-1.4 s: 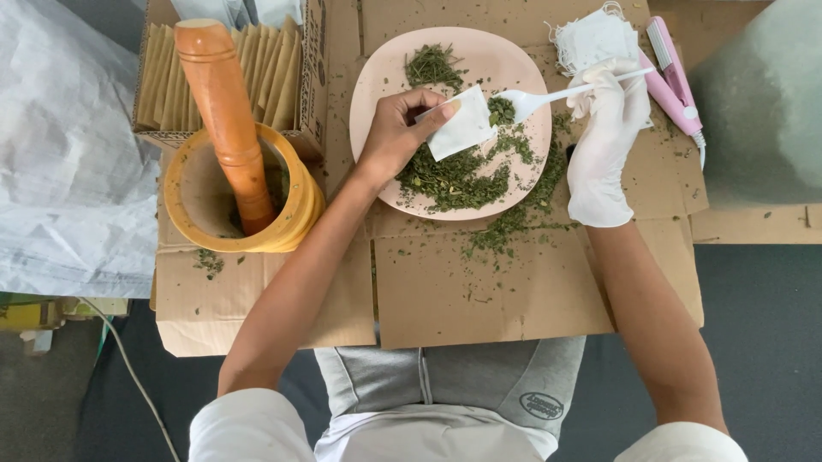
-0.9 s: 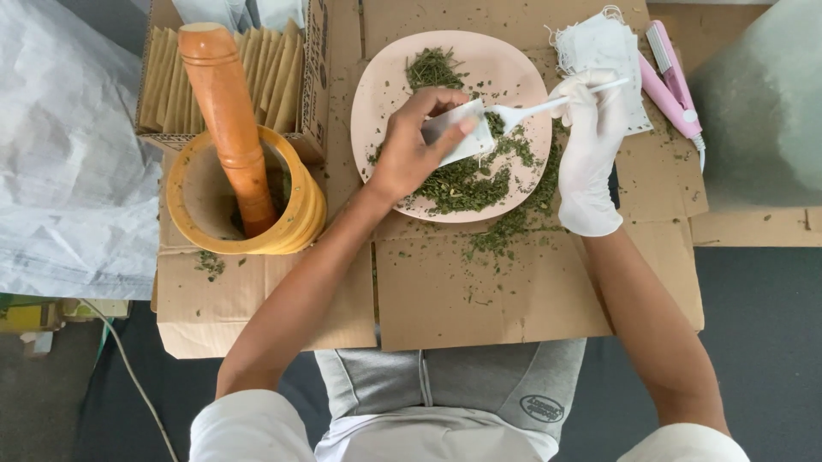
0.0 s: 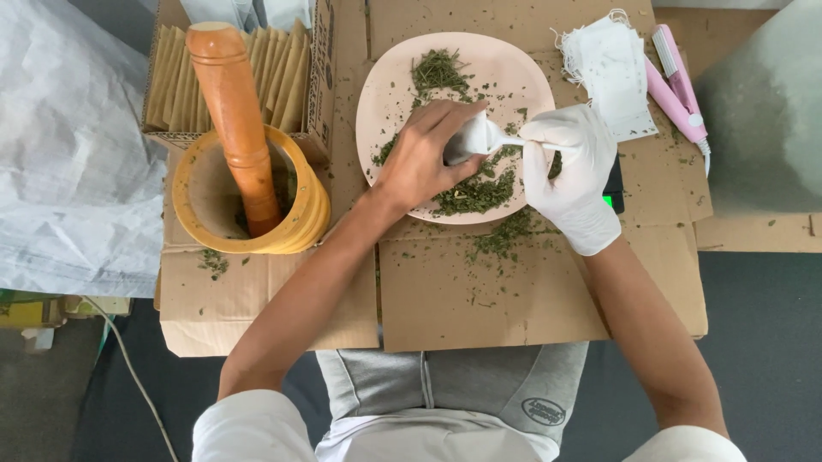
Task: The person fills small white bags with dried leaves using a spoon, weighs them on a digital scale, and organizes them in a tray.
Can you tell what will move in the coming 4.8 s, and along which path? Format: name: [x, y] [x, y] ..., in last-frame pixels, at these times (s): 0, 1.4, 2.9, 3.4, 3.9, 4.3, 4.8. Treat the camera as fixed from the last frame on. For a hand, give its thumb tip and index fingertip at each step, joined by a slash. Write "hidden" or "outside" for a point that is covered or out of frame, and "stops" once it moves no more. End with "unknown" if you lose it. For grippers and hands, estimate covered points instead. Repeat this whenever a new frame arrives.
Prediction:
white plastic spoon: [511, 141] [493, 139] [466, 158] stops
small white drawstring tea bag: [470, 137] [434, 100] [446, 102] [492, 103] [482, 110] [489, 121] [484, 129]
left hand: [478, 156]/[484, 109] [458, 105]/[441, 62] [464, 105]/[448, 70] [483, 125]/[482, 109] [492, 134]/[494, 112] [489, 130]/[493, 130] [486, 126]/[490, 125]
right hand: [526, 131]/[523, 133] [513, 116]/[512, 121] [474, 158]/[489, 123] [502, 123]/[507, 110] [503, 124]/[511, 115] [503, 124]/[516, 123] [503, 125]/[509, 125]

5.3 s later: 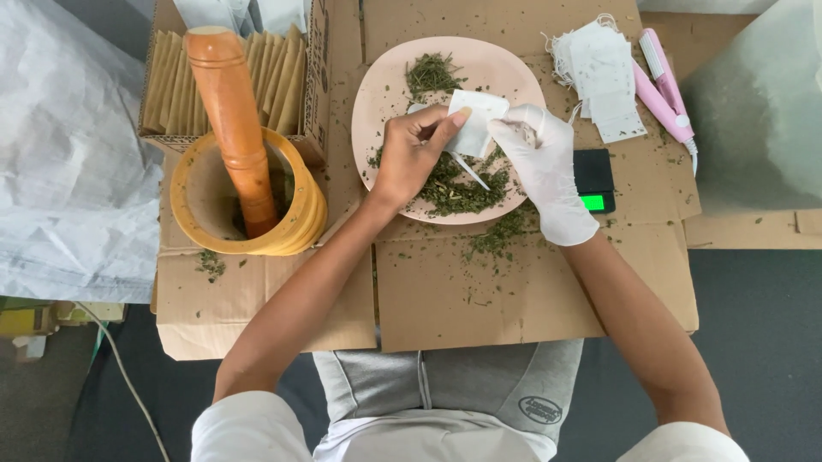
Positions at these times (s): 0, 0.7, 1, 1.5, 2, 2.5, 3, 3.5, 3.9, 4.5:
small white drawstring tea bag: [474, 123] [479, 119] [480, 118] [494, 114] [603, 153] [619, 168] stops
left hand: [462, 112]/[477, 123] [487, 133]/[483, 138] [487, 133]/[488, 140] [483, 126]/[479, 131] [593, 143]/[590, 144] [606, 152]/[608, 142] [593, 149]/[602, 147] [592, 148]/[599, 150] [588, 147]/[597, 145] [587, 146]/[593, 146]
right hand: [498, 127]/[506, 109] [499, 125]/[499, 112] [491, 124]/[505, 117] [526, 102]/[527, 95] [628, 142]/[637, 129] [651, 158]/[656, 148] [710, 176]/[699, 153] [695, 203]/[677, 195] [693, 195]/[676, 202] [651, 162]/[678, 149]

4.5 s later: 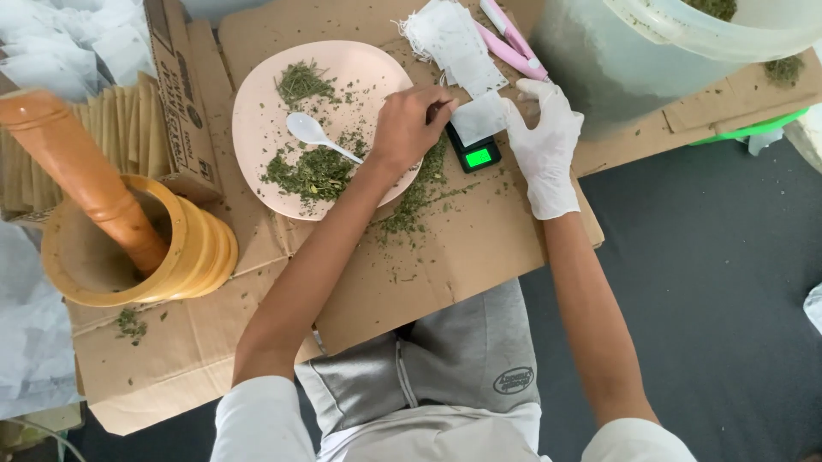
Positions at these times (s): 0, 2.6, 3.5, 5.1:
small white drawstring tea bag: [479, 118] outside [24, 74] hidden
left hand: [447, 107]/[452, 105] outside [3, 82]/outside unknown
right hand: [504, 104]/[518, 86] outside [60, 78]/[40, 63] [93, 6]/[117, 18]

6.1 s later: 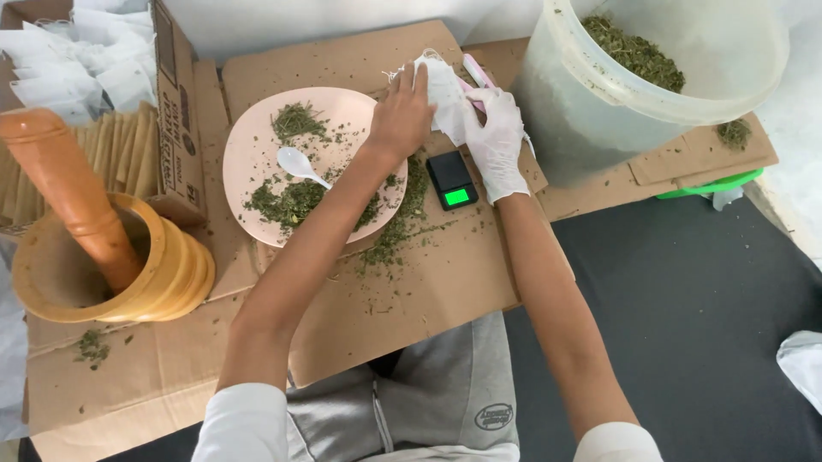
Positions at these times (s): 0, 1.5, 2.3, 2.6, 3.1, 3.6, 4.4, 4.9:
small white drawstring tea bag: [444, 98] [403, 113] [290, 135] [300, 124] [308, 129] [304, 140] [304, 139] [285, 137]
left hand: [438, 112]/[422, 66] [384, 105]/[382, 127] [300, 153]/[290, 160] [308, 158]/[295, 153] [301, 155]/[300, 150] [295, 149]/[300, 153] [296, 159]/[273, 146] [288, 164]/[290, 143]
right hand: [466, 109]/[466, 99] [428, 115]/[429, 114] [312, 151]/[321, 143] [332, 147]/[337, 149] [319, 153]/[328, 150] [303, 164]/[310, 151] [310, 165]/[307, 160] [305, 173]/[299, 169]

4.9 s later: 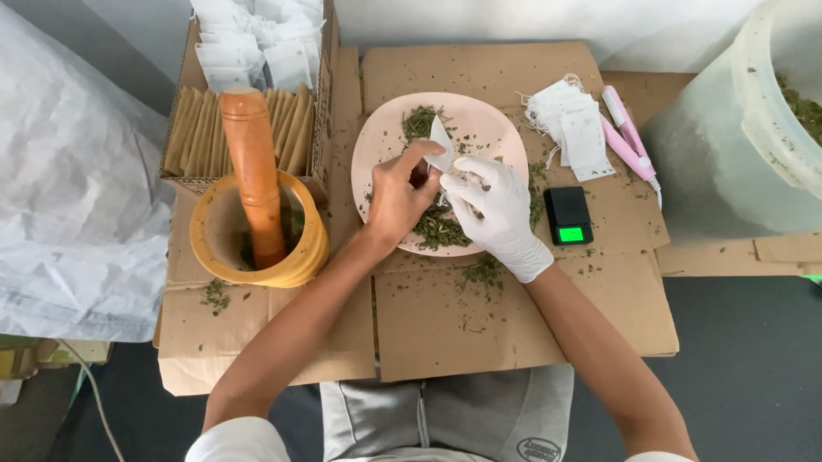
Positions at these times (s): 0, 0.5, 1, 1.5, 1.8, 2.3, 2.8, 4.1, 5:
small white drawstring tea bag: [439, 145] [446, 149] [455, 152] [455, 167] [450, 173] [448, 178] [443, 173] [453, 175] [453, 157]
left hand: [429, 170]/[441, 152] [435, 173]/[434, 142] [438, 168]/[441, 149] [440, 175]/[442, 142] [441, 169]/[444, 143] [435, 144]/[448, 140] [453, 156]/[453, 159] [453, 159]/[461, 161] [470, 180]/[447, 121]
right hand: [449, 184]/[446, 180] [453, 181]/[441, 167] [440, 190]/[444, 163] [447, 189]/[447, 165] [451, 185]/[450, 171] [474, 171]/[471, 180] [450, 195]/[444, 183] [471, 170]/[452, 150] [471, 167]/[474, 166]

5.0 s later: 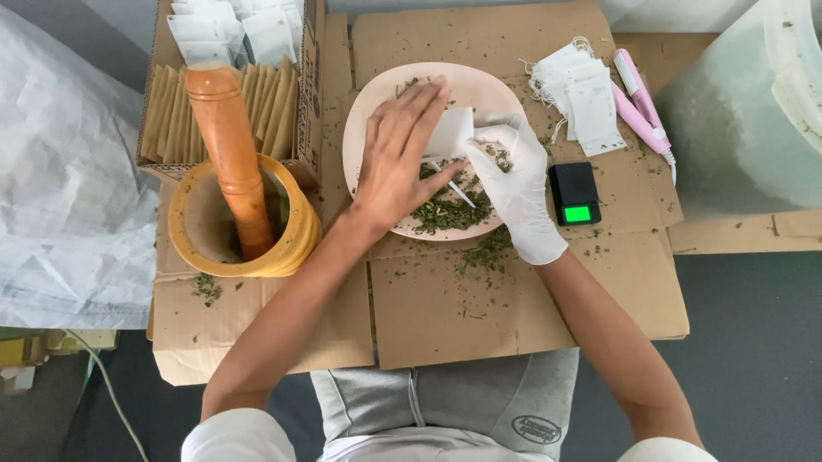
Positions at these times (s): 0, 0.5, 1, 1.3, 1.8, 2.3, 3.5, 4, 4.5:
white plastic spoon: [450, 184] [450, 184] [450, 184] [437, 161] [443, 143] [466, 135] [461, 166] [523, 121] [531, 126]
small white drawstring tea bag: [450, 133] [447, 139] [402, 116] [393, 113] [391, 110] [395, 114] [396, 117] [415, 128] [434, 144]
left hand: [469, 158]/[441, 93] [448, 156]/[449, 117] [424, 117]/[396, 91] [415, 114]/[387, 91] [413, 115]/[382, 88] [417, 117]/[387, 92] [416, 118]/[389, 95] [441, 132]/[412, 103] [456, 158]/[441, 121]
right hand: [469, 144]/[473, 143] [457, 147]/[461, 138] [432, 179]/[451, 172] [448, 155]/[455, 154] [476, 147]/[474, 133] [487, 122]/[477, 123] [466, 141]/[462, 158] [564, 90]/[543, 109] [573, 96]/[552, 119]

